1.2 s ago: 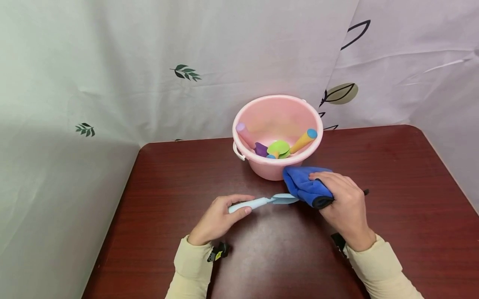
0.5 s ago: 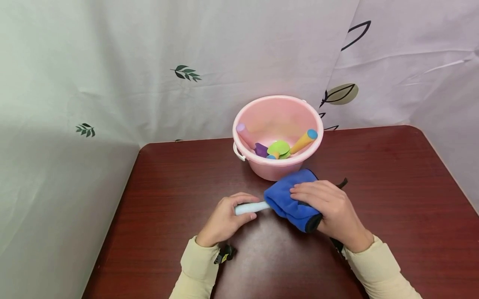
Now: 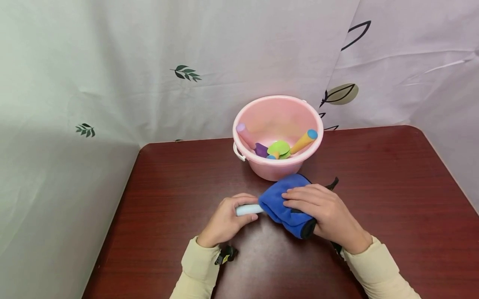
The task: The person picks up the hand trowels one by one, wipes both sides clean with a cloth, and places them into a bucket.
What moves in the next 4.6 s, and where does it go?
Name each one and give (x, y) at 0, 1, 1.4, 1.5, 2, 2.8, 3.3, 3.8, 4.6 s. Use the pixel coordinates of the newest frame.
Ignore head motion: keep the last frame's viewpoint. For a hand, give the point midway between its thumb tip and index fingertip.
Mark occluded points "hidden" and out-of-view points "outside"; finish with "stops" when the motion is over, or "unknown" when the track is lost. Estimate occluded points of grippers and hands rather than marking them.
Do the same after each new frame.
light blue hand trowel: (262, 208) (263, 203) (258, 201) (254, 201) (248, 197) (265, 204) (267, 208) (267, 204) (260, 201)
blue cloth with black trim: (290, 205) (297, 201) (299, 199) (301, 199) (311, 190) (299, 198) (292, 205) (295, 203) (302, 199)
left hand: (256, 212) (250, 209) (244, 207) (240, 206) (232, 205) (252, 209) (259, 212) (257, 210) (246, 206)
right hand: (286, 212) (299, 207) (300, 205) (301, 203) (312, 188) (299, 203) (290, 211) (293, 209) (298, 204)

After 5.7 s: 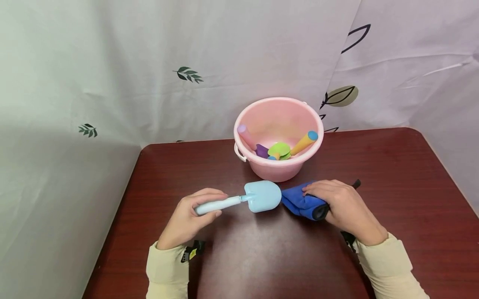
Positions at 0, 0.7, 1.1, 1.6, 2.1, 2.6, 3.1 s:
light blue hand trowel: (239, 199) (223, 182) (227, 153) (237, 133) (253, 133) (258, 142) (267, 145)
blue cloth with black trim: (306, 202) (307, 200) (324, 193) (354, 186) (359, 178) (364, 173) (369, 173)
left hand: (219, 208) (198, 191) (203, 163) (220, 137) (243, 133) (249, 145) (263, 145)
right hand: (308, 199) (313, 195) (331, 189) (358, 177) (364, 162) (378, 158) (388, 159)

